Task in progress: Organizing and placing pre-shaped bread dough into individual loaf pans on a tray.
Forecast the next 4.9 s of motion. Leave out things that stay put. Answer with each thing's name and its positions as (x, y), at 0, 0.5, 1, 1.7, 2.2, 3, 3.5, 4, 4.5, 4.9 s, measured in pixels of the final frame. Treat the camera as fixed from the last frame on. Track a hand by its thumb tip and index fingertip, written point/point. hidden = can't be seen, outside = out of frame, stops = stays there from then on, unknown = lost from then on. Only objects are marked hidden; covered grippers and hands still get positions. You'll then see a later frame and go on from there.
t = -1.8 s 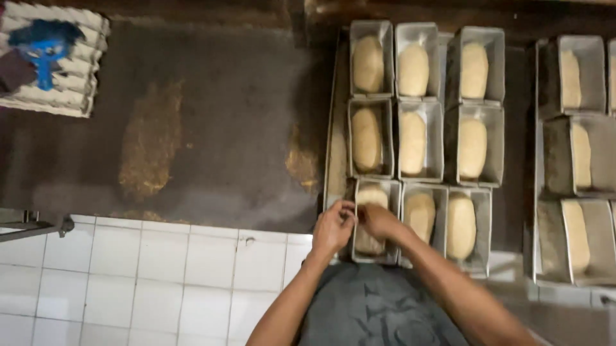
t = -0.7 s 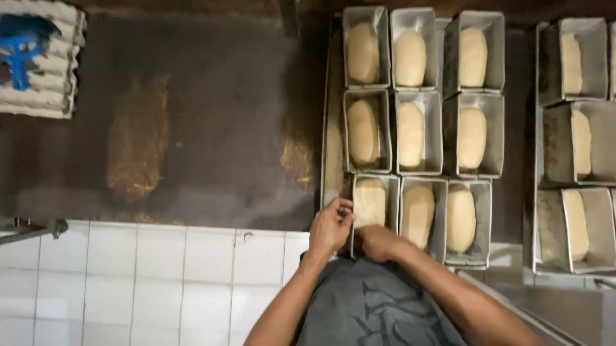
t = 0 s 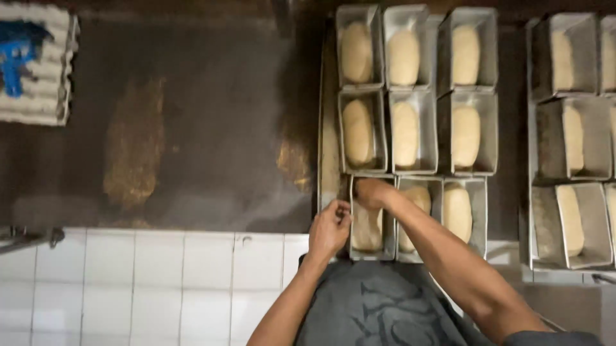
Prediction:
left hand: (350, 214)/(347, 206) (353, 212)/(348, 204) (349, 213)/(347, 206) (352, 214)/(348, 207) (353, 212)/(349, 205) (354, 212)/(350, 206) (353, 213)/(348, 207) (353, 214)/(349, 209) (358, 216)/(350, 212) (372, 221)/(368, 204)
right hand: (361, 199)/(365, 198) (366, 246)/(372, 242) (366, 207)/(368, 203) (371, 232)/(369, 230) (361, 239)/(360, 234) (361, 197)/(364, 196) (369, 235)/(372, 234) (360, 243)/(363, 236) (361, 201)/(361, 198) (408, 217)/(407, 216)

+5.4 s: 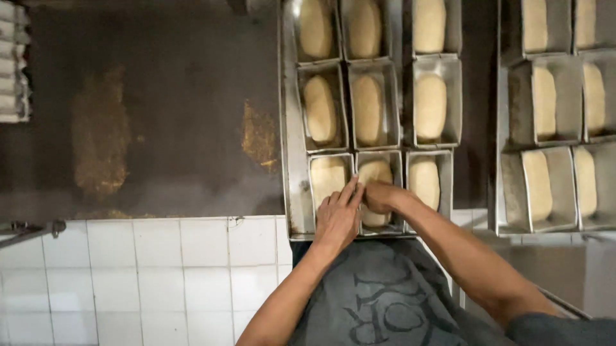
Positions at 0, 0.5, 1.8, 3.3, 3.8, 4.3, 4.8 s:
right hand: (371, 209)/(374, 208) (369, 196)/(370, 193) (367, 185)/(370, 182) (367, 225)/(370, 222) (368, 184)/(368, 182) (378, 210)/(381, 210) (380, 224)/(384, 223)

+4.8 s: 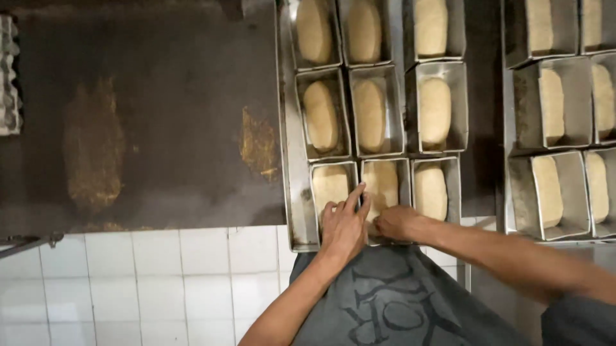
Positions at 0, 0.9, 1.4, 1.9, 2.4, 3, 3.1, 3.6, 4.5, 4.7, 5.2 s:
left hand: (362, 224)/(366, 195) (363, 228)/(366, 198) (418, 235)/(415, 200) (416, 235)/(417, 202) (417, 237)/(417, 201) (418, 239)/(418, 201) (418, 240)/(417, 201) (419, 240)/(418, 202) (420, 240)/(418, 200) (420, 241)/(418, 202) (418, 236)/(416, 199)
right hand: (382, 224)/(386, 223) (369, 187)/(371, 183) (420, 208)/(421, 207) (413, 199)/(415, 198) (414, 215)/(415, 212) (415, 177)/(417, 177) (417, 191)/(419, 191) (417, 227)/(414, 215) (422, 210)/(428, 209) (427, 224)/(432, 221) (428, 207)/(424, 207)

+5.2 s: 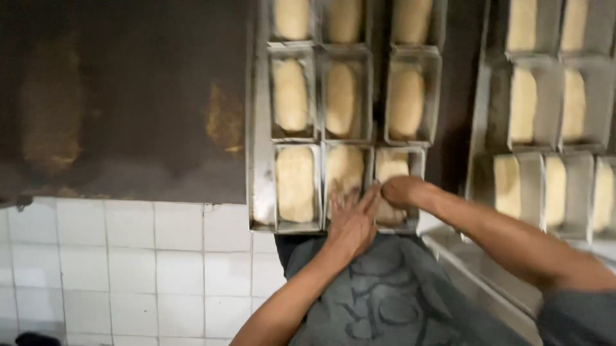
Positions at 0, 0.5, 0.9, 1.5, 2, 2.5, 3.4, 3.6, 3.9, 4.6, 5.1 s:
metal loaf pan with dough: (296, 186) (296, 186) (296, 186) (296, 186) (296, 186) (296, 186) (296, 186) (296, 186) (296, 186) (290, 206) (273, 259)
metal loaf pan with dough: (347, 186) (347, 186) (347, 186) (347, 186) (347, 186) (347, 186) (347, 186) (347, 186) (347, 186) (340, 199) (284, 202)
metal loaf pan with dough: (398, 189) (398, 189) (398, 189) (398, 189) (398, 189) (398, 189) (398, 189) (398, 189) (398, 189) (403, 200) (382, 199)
left hand: (373, 231)/(375, 194) (374, 235)/(376, 198) (375, 233)/(377, 195) (375, 235)/(378, 197) (375, 234)/(377, 195) (376, 234)/(378, 196) (378, 233)/(381, 193) (378, 237)/(381, 199) (339, 212)/(353, 189) (314, 202)/(313, 200) (266, 233)/(264, 231)
right hand: (391, 204)/(388, 205) (378, 229)/(383, 221) (379, 195)/(380, 190) (382, 207)/(385, 202) (384, 189)/(388, 187) (398, 186)/(398, 183) (381, 185)/(380, 184) (383, 175)/(383, 175) (388, 176)/(391, 173) (384, 197)/(375, 194) (391, 197)/(391, 189)

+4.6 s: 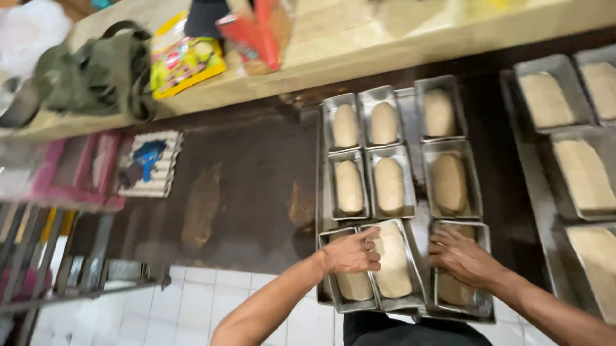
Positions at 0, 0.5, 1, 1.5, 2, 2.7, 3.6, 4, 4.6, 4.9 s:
metal loaf pan with dough: (348, 271) (334, 317) (383, 277) (399, 261) stops
metal loaf pan with dough: (393, 264) (342, 263) (340, 258) (357, 261) stops
metal loaf pan with dough: (460, 266) (434, 264) (448, 264) stops
left hand: (368, 266)/(369, 266) (326, 290)/(323, 287) (362, 268)/(353, 270) (397, 269)/(383, 260) (427, 278)/(422, 245) (425, 278)/(422, 246) (424, 278)/(420, 246) (425, 276)/(421, 245) (371, 264)/(368, 246) (366, 265)/(368, 250)
right hand: (438, 264)/(430, 262) (443, 262)/(442, 254) (461, 257)/(470, 258) (452, 255)/(454, 251) (435, 249)/(438, 251) (436, 257)/(437, 254) (438, 259)/(441, 258) (439, 245)/(441, 244) (403, 251)/(403, 251) (403, 269)/(406, 271)

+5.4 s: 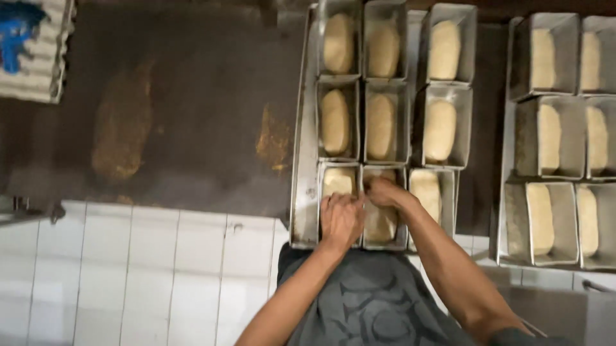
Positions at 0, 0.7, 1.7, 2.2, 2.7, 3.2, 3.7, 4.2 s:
left hand: (362, 215)/(364, 200) (364, 213)/(366, 200) (360, 212)/(360, 199) (313, 201)/(315, 192) stops
right hand: (370, 197)/(371, 193) (379, 241)/(385, 238) (379, 196)/(378, 194) (336, 203)/(339, 201) (333, 239)/(335, 237) (335, 201)/(338, 199) (333, 207)/(336, 207) (330, 209)/(337, 209)

